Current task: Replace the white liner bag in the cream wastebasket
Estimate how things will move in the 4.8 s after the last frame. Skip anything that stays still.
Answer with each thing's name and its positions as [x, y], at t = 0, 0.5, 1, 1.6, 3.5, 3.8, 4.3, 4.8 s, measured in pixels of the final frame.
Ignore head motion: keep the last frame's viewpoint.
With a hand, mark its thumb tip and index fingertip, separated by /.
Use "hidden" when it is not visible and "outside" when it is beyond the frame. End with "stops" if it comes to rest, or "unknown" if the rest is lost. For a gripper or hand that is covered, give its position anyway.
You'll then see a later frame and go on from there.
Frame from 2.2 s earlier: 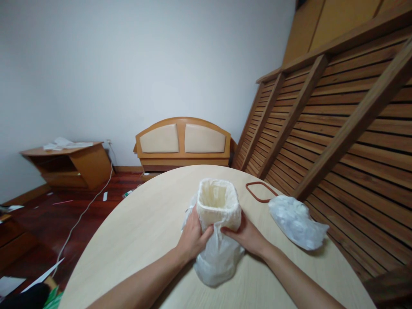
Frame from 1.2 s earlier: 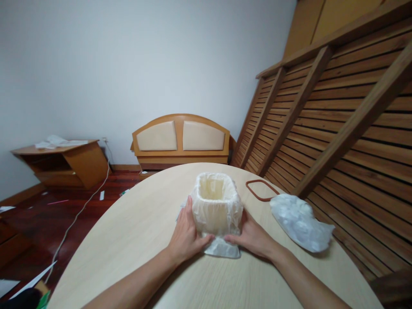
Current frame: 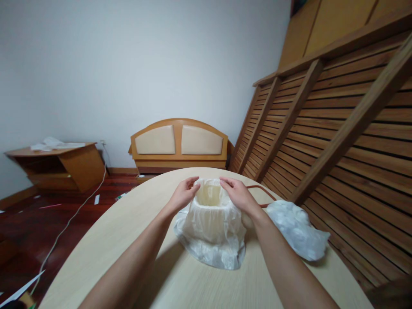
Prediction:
cream wastebasket: [210, 210] [212, 219] [213, 228] [213, 229] [213, 219] stops
white liner bag: [211, 224] [214, 229] [216, 235] [215, 236] [215, 223] stops
left hand: [203, 184]/[202, 179] [207, 191]/[205, 183] [204, 195]/[206, 195] [207, 196]/[208, 195] [203, 201]/[207, 204] [202, 200]/[207, 201] [203, 200]/[206, 199] [202, 196]/[204, 197]
right hand: [219, 181]/[217, 177] [225, 193]/[217, 181] [221, 195]/[217, 194] [216, 201]/[211, 194] unknown

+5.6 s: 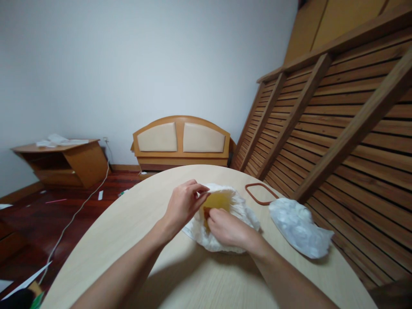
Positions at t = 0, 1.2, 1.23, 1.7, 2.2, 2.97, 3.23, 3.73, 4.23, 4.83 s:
cream wastebasket: [218, 215] [207, 208] [207, 208] [212, 216] [212, 218] [215, 211] [215, 212] [215, 213] [219, 216] [215, 212]
white liner bag: [220, 218] [204, 218] [204, 218] [212, 233] [214, 230] [215, 225] [215, 227] stops
left hand: [207, 194]/[210, 194] [195, 184]/[193, 188] [196, 184]/[193, 188] [206, 188]/[203, 182] [215, 216]/[215, 215] [211, 190]/[203, 173] [211, 194]/[205, 177] [206, 196]/[203, 178] [211, 202]/[209, 178] [206, 195]/[201, 178]
right hand: [209, 219]/[204, 227] [206, 232]/[207, 229] [207, 230]/[209, 231] [211, 225]/[215, 229] unknown

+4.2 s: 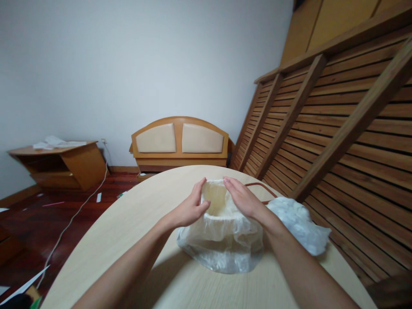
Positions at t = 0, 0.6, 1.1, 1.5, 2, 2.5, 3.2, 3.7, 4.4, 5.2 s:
cream wastebasket: [217, 215] [214, 212] [215, 211] [214, 210] [214, 210] [215, 213] [213, 216] [213, 216] [215, 219] [215, 225]
white liner bag: [219, 229] [217, 227] [216, 225] [217, 225] [217, 225] [218, 227] [215, 231] [215, 231] [216, 232] [215, 244]
brown rim ring: [260, 193] [260, 193] [260, 193] [260, 193] [260, 194] [244, 168] [219, 176] [218, 184] [207, 179] [218, 200]
left hand: [210, 202]/[207, 179] [204, 195]/[200, 179] [207, 191]/[205, 176] [224, 212]/[225, 210] [222, 208]/[222, 212] [225, 211]/[225, 214] [202, 175]/[199, 180] [199, 177]/[197, 182] [189, 179]/[188, 180] [194, 188]/[195, 188]
right hand: [224, 179]/[219, 178] [224, 178]/[222, 175] [230, 174]/[224, 174] [248, 192]/[246, 191] [255, 198]/[249, 197] [246, 178]/[242, 173] [213, 197]/[207, 198] [243, 170]/[239, 169] [231, 193]/[229, 192] [227, 185]/[223, 183]

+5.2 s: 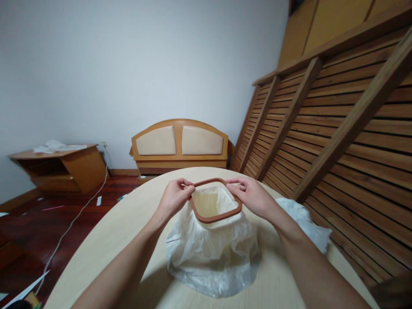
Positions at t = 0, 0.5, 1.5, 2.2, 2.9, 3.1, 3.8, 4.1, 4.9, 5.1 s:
brown rim ring: [216, 200] [216, 202] [215, 203] [215, 203] [215, 204] [215, 204] [215, 205] stops
left hand: [193, 189]/[194, 189] [193, 190]/[193, 190] [193, 191]/[193, 193] [193, 191]/[194, 194] [194, 190]/[194, 194] [195, 191]/[194, 195] [194, 192]/[194, 195] [194, 191]/[194, 195] [212, 220]/[209, 185] [212, 221]/[210, 186]
right hand: [225, 185]/[222, 184] [225, 192]/[221, 190] [225, 194]/[221, 194] [222, 193]/[215, 186] [223, 194]/[214, 187] [223, 194]/[214, 187] [222, 195]/[213, 188] [222, 195]/[213, 188] [215, 204]/[211, 185] [214, 207]/[211, 185]

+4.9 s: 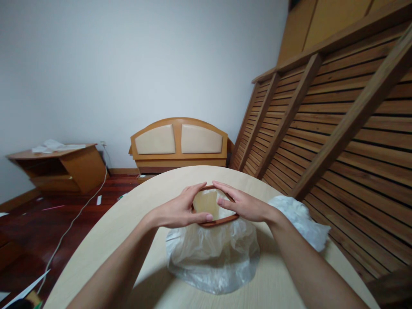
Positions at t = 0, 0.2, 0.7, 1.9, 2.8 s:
cream wastebasket: [213, 226] [213, 226] [214, 226] [213, 226] [214, 209]
white liner bag: [213, 244] [213, 244] [214, 244] [214, 244] [215, 225]
brown rim ring: [214, 205] [214, 206] [214, 206] [214, 206] [214, 191]
left hand: [212, 218]/[208, 183] [211, 219]/[209, 184] [212, 223]/[211, 184] [212, 224]/[208, 184] [217, 206]/[209, 178]
right hand: [215, 202]/[210, 183] [214, 205]/[211, 183] [214, 209]/[210, 184] [213, 213]/[210, 185] [221, 187]/[216, 175]

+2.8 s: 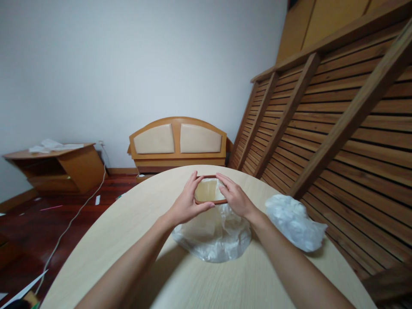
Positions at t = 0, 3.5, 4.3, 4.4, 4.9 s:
cream wastebasket: [210, 209] [210, 199] [206, 200] stops
white liner bag: [212, 224] [210, 208] stops
brown rim ring: [210, 190] [209, 183] [206, 183] stops
left hand: [213, 205]/[206, 177] [207, 229]/[192, 196] [203, 220]/[185, 195] [201, 218]/[184, 194] [205, 222]/[199, 198]
right hand: [218, 186]/[213, 174] [220, 222]/[223, 201] [218, 207]/[227, 184] [215, 203]/[218, 182] [193, 203]/[194, 196]

